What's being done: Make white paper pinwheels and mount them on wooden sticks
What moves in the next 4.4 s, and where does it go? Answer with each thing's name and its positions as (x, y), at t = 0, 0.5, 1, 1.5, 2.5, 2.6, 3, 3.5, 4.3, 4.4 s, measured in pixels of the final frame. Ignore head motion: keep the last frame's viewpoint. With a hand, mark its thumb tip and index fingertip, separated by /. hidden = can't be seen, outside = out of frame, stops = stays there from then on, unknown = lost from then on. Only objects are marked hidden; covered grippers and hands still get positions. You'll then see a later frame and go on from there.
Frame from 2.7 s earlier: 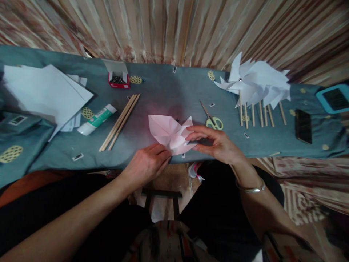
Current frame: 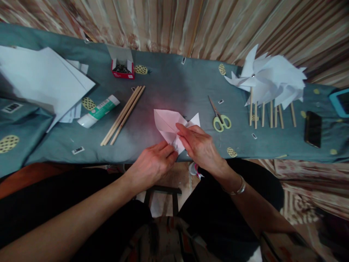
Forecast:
folded white paper pinwheel: (176, 132) (176, 132) (177, 134) (178, 132) (181, 135) (181, 135) (181, 134) (183, 133) stops
left hand: (173, 159)/(174, 158) (169, 143)/(165, 145) (159, 115)/(158, 120) (154, 109)/(158, 109) (166, 147)/(165, 144) (171, 148)/(173, 139) (181, 148)/(181, 141) (180, 148)/(180, 143) (170, 148)/(176, 135) (166, 147)/(171, 134)
right hand: (183, 139)/(172, 125) (183, 147)/(172, 129) (184, 145)/(173, 131) (183, 145)/(174, 130) (185, 145)/(188, 126) (186, 144)/(186, 128) (189, 143)/(187, 128) (197, 143)/(199, 127) (189, 167)/(187, 145) (194, 161)/(194, 139)

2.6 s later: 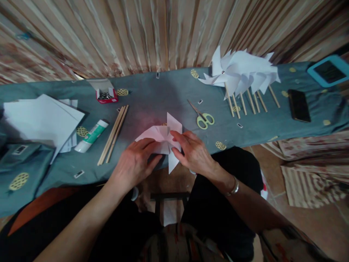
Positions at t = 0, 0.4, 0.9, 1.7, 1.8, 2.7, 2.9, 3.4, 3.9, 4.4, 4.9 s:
left hand: (160, 155)/(161, 147) (170, 153)/(170, 147) (170, 153)/(169, 148) (160, 155)/(162, 142) (156, 155)/(158, 142) (161, 157)/(168, 145) (161, 157)/(169, 144) (161, 158)/(170, 145) (158, 160)/(168, 150) (162, 161)/(168, 144) (164, 161)/(171, 144)
right hand: (173, 148)/(170, 134) (176, 147)/(171, 134) (183, 146)/(179, 131) (180, 169)/(172, 150) (183, 162)/(177, 142) (174, 148)/(172, 136) (175, 148)/(173, 135) (176, 145)/(173, 133) (182, 150)/(176, 134) (182, 162)/(173, 142) (184, 161)/(173, 149)

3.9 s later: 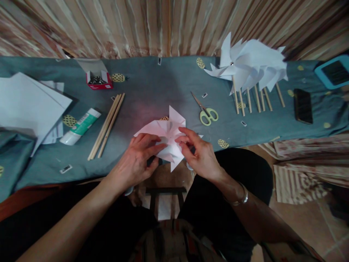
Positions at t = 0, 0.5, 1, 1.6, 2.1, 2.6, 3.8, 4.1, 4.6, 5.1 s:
left hand: (157, 156)/(167, 146) (160, 157)/(168, 139) (162, 157)/(171, 139) (162, 158)/(169, 139) (161, 160)/(171, 143) (163, 163)/(175, 144) (164, 163)/(175, 144) (164, 163)/(174, 145) (156, 160)/(166, 144) (148, 154)/(156, 140)
right hand: (183, 146)/(177, 130) (182, 160)/(174, 138) (184, 159)/(174, 145) (184, 144)/(181, 128) (179, 147)/(181, 125) (178, 149)/(179, 126) (179, 146)/(170, 126) (177, 144)/(168, 125) (176, 152)/(167, 135) (173, 154)/(167, 136)

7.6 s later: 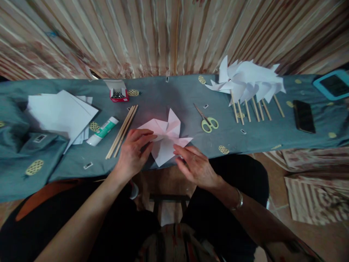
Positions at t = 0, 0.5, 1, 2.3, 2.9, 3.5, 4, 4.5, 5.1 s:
left hand: (152, 142)/(157, 137) (157, 145)/(160, 139) (158, 147)/(161, 141) (163, 154)/(171, 147) (164, 156)/(171, 148) stops
right hand: (179, 159)/(173, 144) (167, 164)/(164, 143) (171, 150)/(171, 134) (172, 146)/(170, 137) (172, 147)/(168, 143) (172, 147)/(167, 145) (173, 148)/(167, 145) (174, 143)/(166, 126) (172, 143)/(165, 126)

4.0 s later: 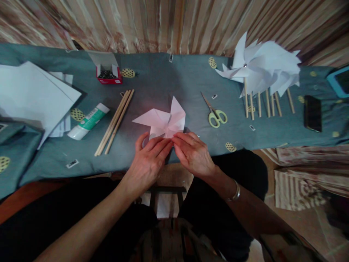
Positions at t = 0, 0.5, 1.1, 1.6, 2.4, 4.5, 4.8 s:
left hand: (167, 154)/(176, 145) (166, 153)/(175, 147) (166, 154)/(175, 146) (166, 154)/(174, 147) (140, 139)/(147, 131) (217, 197)/(223, 196) (219, 203)/(215, 202)
right hand: (176, 145)/(168, 140) (177, 139)/(170, 119) (175, 139)/(168, 119) (174, 140)/(166, 118) (173, 143)/(164, 129) unknown

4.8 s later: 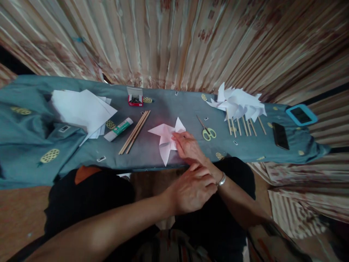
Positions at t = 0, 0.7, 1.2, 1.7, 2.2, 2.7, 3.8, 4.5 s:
folded white paper pinwheel: (171, 138) (171, 138) (171, 138) (172, 137) (176, 133) (172, 137) stops
left hand: (212, 191)/(210, 192) (200, 184)/(200, 185) (199, 184)/(199, 186) (166, 143)/(168, 140) (160, 134)/(160, 135) (170, 137)/(170, 134) (177, 141)/(173, 133) (176, 140)/(172, 130)
right hand: (177, 142)/(171, 135) (179, 147)/(172, 137) (182, 143)/(177, 133) (179, 148)/(178, 148) (188, 138)/(187, 138) (180, 147)/(180, 147) (176, 146)/(178, 149) (176, 146)/(178, 149)

